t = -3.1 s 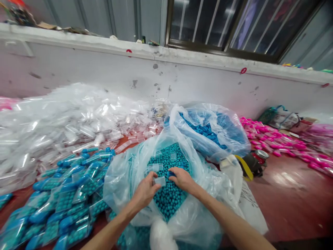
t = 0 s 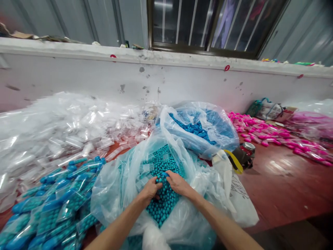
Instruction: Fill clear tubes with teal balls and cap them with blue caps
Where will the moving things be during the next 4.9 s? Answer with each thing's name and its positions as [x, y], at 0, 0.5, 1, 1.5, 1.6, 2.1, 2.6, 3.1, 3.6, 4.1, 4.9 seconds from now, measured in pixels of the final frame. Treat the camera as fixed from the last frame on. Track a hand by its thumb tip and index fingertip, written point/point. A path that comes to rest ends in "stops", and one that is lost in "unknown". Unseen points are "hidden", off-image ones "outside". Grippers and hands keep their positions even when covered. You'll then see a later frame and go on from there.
clear tube for teal balls: [158, 187] [158, 191] [158, 193] [156, 196] [155, 195] [155, 201] [155, 198] [147, 207] hidden hidden hidden
blue cap: [165, 176] [162, 181] [161, 184] [159, 186] [158, 185] [154, 188] [157, 184] [144, 193] hidden hidden hidden
left hand: [165, 183]/[164, 182] [164, 185]/[164, 179] [162, 187]/[162, 178] [162, 186]/[160, 181] [162, 186]/[160, 182] [159, 188]/[159, 182] [159, 186]/[161, 180] [147, 193]/[147, 190] [119, 185]/[119, 176] [157, 189]/[159, 190] [159, 186]/[159, 187]
right hand: [168, 178]/[165, 176] [168, 181]/[166, 185] [167, 183]/[167, 185] [165, 187]/[163, 185] [165, 181]/[164, 174] [150, 216]/[152, 183] [151, 208]/[155, 179] [142, 228]/[144, 187] [164, 156]/[164, 151] [174, 169]/[174, 171] [172, 178]/[176, 175]

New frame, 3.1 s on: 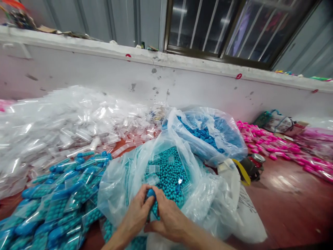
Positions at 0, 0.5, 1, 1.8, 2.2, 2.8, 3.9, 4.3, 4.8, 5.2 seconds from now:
clear tube for teal balls: hidden hidden hidden hidden hidden [167, 181] [167, 183] [166, 188] [164, 192] [163, 194]
blue cap: hidden hidden hidden [179, 177] [179, 174] [179, 170] [170, 172] [169, 179] [167, 182] [166, 184]
left hand: [155, 195]/[155, 191] [128, 183]/[128, 173] [163, 191]/[164, 192] [163, 188]/[163, 189] unknown
right hand: [147, 230]/[150, 187] [170, 159]/[170, 153] [180, 172]/[180, 175] [177, 181]/[180, 179] [185, 167]/[182, 167] [181, 173]/[178, 170] [174, 172]/[170, 172] [173, 178]/[172, 182] [172, 183]/[169, 183] [173, 187]/[167, 185]

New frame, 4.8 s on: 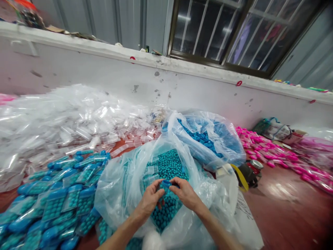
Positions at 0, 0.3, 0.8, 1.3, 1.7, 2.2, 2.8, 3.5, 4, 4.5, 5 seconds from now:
clear tube for teal balls: [162, 194] [160, 196] [158, 203] [156, 209] [155, 204] [155, 203] [155, 216] hidden hidden hidden hidden
blue cap: [165, 184] [164, 186] [161, 191] [159, 197] [156, 193] [157, 191] [153, 199] hidden hidden hidden hidden
left hand: [167, 188]/[166, 181] [166, 189]/[166, 182] [163, 195]/[163, 185] [161, 200]/[162, 189] [158, 195]/[158, 188] unknown
right hand: [170, 186]/[167, 185] [171, 189]/[165, 188] [169, 198]/[162, 191] [165, 200]/[158, 197] [164, 199]/[161, 192] [157, 203]/[157, 180] [144, 228]/[153, 191] [175, 194]/[171, 193] [176, 179]/[172, 176] [177, 171]/[178, 164] unknown

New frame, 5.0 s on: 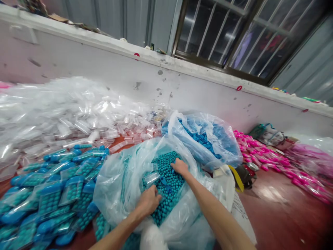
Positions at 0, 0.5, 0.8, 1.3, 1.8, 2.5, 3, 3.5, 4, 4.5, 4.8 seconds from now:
clear tube for teal balls: hidden hidden [161, 185] [161, 187] [161, 190] [161, 190] [160, 194] [162, 196] [166, 193] [162, 195] [162, 196]
blue cap: [164, 182] [164, 182] [175, 184] [167, 180] [165, 181] [165, 180] [164, 184] [162, 184] [165, 182] [166, 186] [162, 182]
left hand: [157, 195]/[158, 196] [165, 191]/[165, 193] [169, 188]/[168, 187] [167, 184]/[164, 183] [165, 183]/[163, 185] [166, 181]/[164, 180] [166, 186]/[164, 185] [166, 185]/[164, 181] [168, 183]/[166, 182] [169, 186]/[168, 183] [168, 183]/[168, 175]

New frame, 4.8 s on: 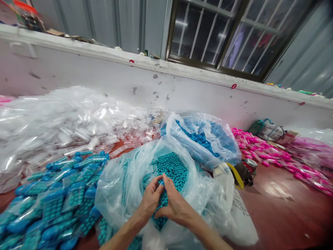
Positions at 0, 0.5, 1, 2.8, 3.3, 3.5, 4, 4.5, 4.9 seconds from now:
clear tube for teal balls: [162, 197] [162, 209] hidden hidden hidden hidden hidden hidden hidden
blue cap: [161, 183] [160, 195] hidden hidden hidden hidden hidden hidden hidden
clear tube for teal balls: hidden hidden hidden hidden hidden hidden [149, 170] [152, 172] [156, 174]
large plastic bag of teal balls: [163, 196] [163, 196] [163, 196] [162, 192] [161, 188] [159, 190] [162, 193] stops
left hand: [166, 185]/[166, 177] [166, 194]/[166, 196] [82, 167]/[76, 158] [171, 232]/[175, 235] [174, 236]/[178, 237] [172, 240]/[175, 239] [143, 179]/[147, 171] [149, 172]/[150, 172] [156, 169]/[152, 175]
right hand: [157, 213]/[163, 174] [157, 220]/[158, 184] [164, 202]/[162, 195] unknown

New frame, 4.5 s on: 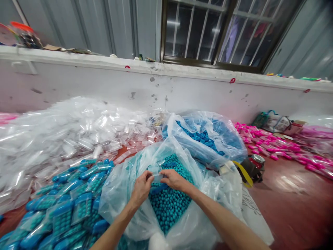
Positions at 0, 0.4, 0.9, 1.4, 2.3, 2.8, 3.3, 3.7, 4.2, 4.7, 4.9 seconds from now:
clear tube for teal balls: [157, 177] [160, 179] [172, 177] hidden hidden hidden hidden hidden hidden hidden hidden
clear tube for teal balls: hidden hidden hidden [146, 183] [171, 193] [169, 195] [168, 195] [166, 197] [165, 199] [164, 200] [164, 201]
blue cap: hidden hidden hidden hidden hidden [175, 189] [176, 187] [169, 186] [168, 189] [166, 190] [165, 191]
left hand: [154, 177]/[155, 177] [160, 174]/[157, 180] [155, 164]/[150, 161] [150, 182]/[148, 181] [178, 195]/[175, 194] [173, 187]/[171, 190] [173, 188]/[170, 191] [171, 191]/[167, 189] [169, 191]/[169, 189] [168, 193]/[167, 184] [166, 191]/[166, 186]
right hand: [162, 181]/[159, 180] [165, 182]/[165, 184] [172, 176]/[172, 176] [164, 188]/[161, 189] [188, 185]/[185, 185] [179, 193]/[176, 191] [173, 184]/[170, 185] [172, 184]/[167, 182] [171, 186]/[167, 184] [170, 192]/[167, 195] [171, 195]/[165, 191]

